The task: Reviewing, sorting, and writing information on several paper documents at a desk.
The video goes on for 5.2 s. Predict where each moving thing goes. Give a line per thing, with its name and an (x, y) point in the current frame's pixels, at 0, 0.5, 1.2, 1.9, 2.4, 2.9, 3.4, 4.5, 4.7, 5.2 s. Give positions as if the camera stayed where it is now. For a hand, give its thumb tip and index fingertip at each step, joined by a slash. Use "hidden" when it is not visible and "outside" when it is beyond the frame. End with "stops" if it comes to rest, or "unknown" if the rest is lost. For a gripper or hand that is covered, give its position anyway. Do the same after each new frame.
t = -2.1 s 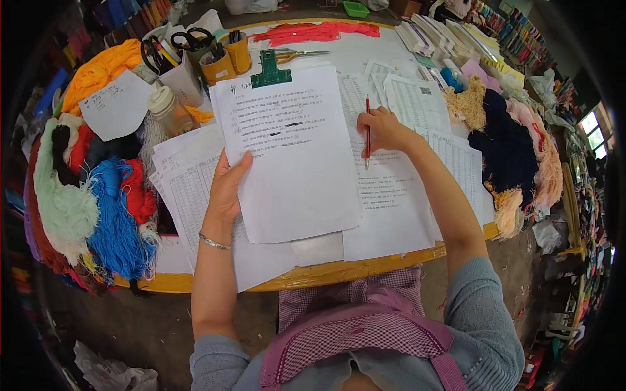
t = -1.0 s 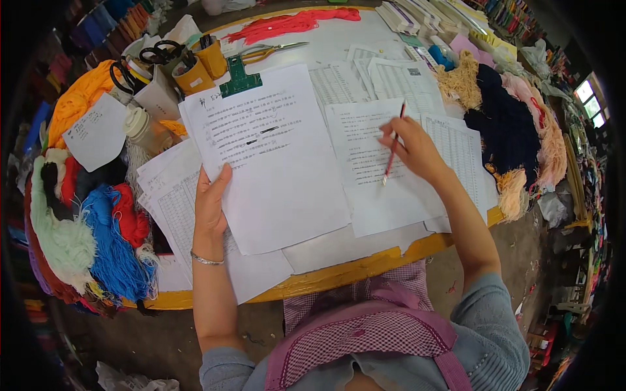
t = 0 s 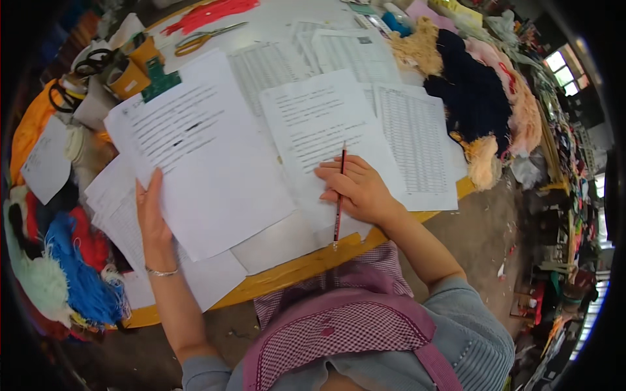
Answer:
red pencil: (339, 195) (365, 189) (367, 172) (366, 148) (370, 145) (375, 145) (356, 140) (223, 63) (216, 73) (213, 67)
green binder clip: (159, 83) (166, 85) (167, 86) (169, 85) (171, 86) (175, 85) (173, 83) (222, 99) (214, 113) (209, 104)
printed sheet with two blacked-out marks: (203, 161) (209, 163) (209, 162) (212, 161) (211, 163) (219, 162) (218, 162) (251, 187) (253, 190) (255, 193)
left hand: (160, 173)/(157, 156) (162, 171)/(160, 154) (163, 171)/(160, 153) (164, 171)/(161, 153) (164, 170)/(161, 154) (168, 169)/(166, 153) (168, 169)/(166, 152) (206, 183)/(205, 160) (206, 178)/(205, 159) (210, 186)/(205, 165)
right hand: (325, 197)/(327, 178) (344, 177)/(337, 162) (350, 157)/(351, 150) (347, 138)/(349, 136) (354, 135)/(353, 134) (360, 133)/(358, 132) (343, 144)/(345, 128) (207, 84)/(226, 88) (200, 100)/(213, 98) (193, 89)/(213, 90)

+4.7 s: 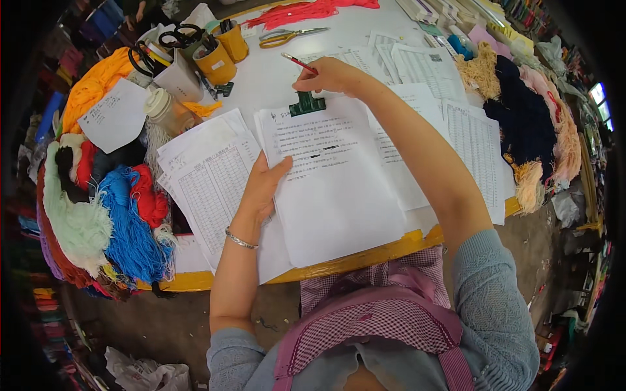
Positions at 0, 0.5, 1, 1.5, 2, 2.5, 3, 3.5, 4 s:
red pencil: (309, 68) (304, 63) (301, 61) (328, 78) (375, 130) (402, 127) (440, 129) (432, 133) (439, 118)
green binder clip: (307, 103) (299, 93) (298, 89) (302, 94) stops
printed sheet with two blacked-out marks: (333, 178) (332, 182) (333, 182) (335, 185) (337, 184) (357, 193) (371, 166) (388, 196) (403, 178)
printed sheet with one blacked-out mark: hidden hidden hidden hidden hidden (301, 203) (303, 186) (313, 183) (319, 181)
left hand: (292, 160)/(289, 143) (292, 168)/(286, 150) (282, 155)/(270, 136) (276, 160)/(264, 158) (275, 161)/(264, 165) (298, 175)/(288, 167) (270, 150)/(275, 152) (270, 152)/(274, 148) (266, 149)/(270, 142)
right hand: (292, 89)/(303, 90) (284, 79)/(301, 83) (283, 76)/(304, 78) (317, 86)/(335, 87) (361, 149)/(379, 139) (384, 143)/(397, 136) (422, 132)/(423, 135) (419, 144)/(424, 151) (424, 124)/(420, 128)

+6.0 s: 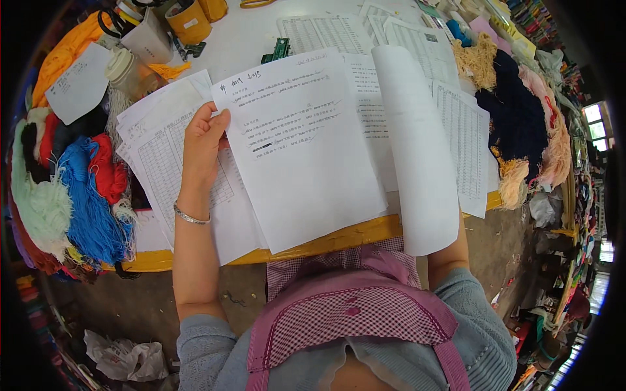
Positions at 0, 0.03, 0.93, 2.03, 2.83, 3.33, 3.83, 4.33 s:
red pencil: hidden hidden (406, 94) (447, 94) (378, 93) (371, 95) (375, 103) (378, 104)
printed sheet with two blacked-out marks: (421, 152) (420, 152) (358, 159) (381, 142) (325, 162) (319, 161) (310, 155) (310, 152)
printed sheet with one blacked-out mark: (301, 149) (301, 149) (284, 148) (285, 148) (250, 153) (242, 150) (233, 151) (233, 144)
left hand: (228, 110)/(231, 103) (227, 110)/(231, 103) (230, 111)/(234, 105) (229, 110)/(233, 102) (231, 111)/(236, 108) (249, 118)/(239, 107) (240, 118)/(229, 99) (238, 117)/(228, 97)
right hand: (397, 107)/(386, 107) (398, 112)/(387, 111) (384, 101)/(381, 99) (425, 94)/(420, 96) (362, 99)/(368, 106) (356, 100)/(363, 107) (353, 119)/(365, 120) (356, 118)/(374, 125)

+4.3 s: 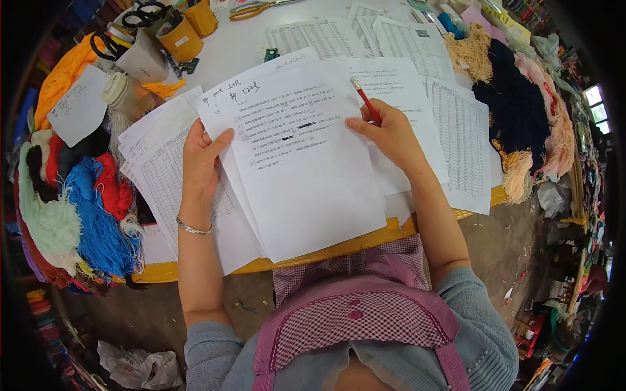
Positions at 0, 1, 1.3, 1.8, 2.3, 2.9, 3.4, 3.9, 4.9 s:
red pencil: (370, 106) (368, 110) (368, 111) (369, 112) (369, 112) (368, 112) (401, 118) (333, 244) (444, 117)
printed sheet with two blacked-out marks: (305, 159) (307, 161) (307, 161) (306, 161) (305, 162) (305, 157) (306, 156) (305, 157) (372, 139)
right hand: (349, 122)/(368, 127) (350, 120)/(367, 128) (350, 120)/(361, 127) (348, 127)/(369, 132) (348, 129)/(371, 135) (346, 132)/(363, 134) (381, 128)/(386, 125) (332, 242)/(328, 213) (422, 124)/(426, 128)

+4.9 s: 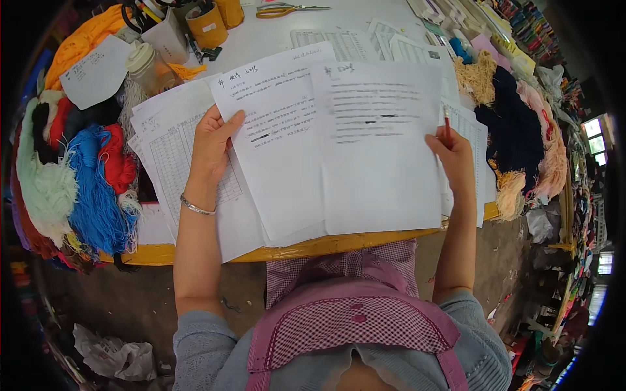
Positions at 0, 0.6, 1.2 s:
red pencil: (448, 132) (459, 143) (461, 144)
printed sheet with two blacked-out marks: (379, 147) (396, 154) (397, 155)
right hand: (428, 137)/(431, 141) (438, 146)/(443, 152) (439, 147)/(444, 154)

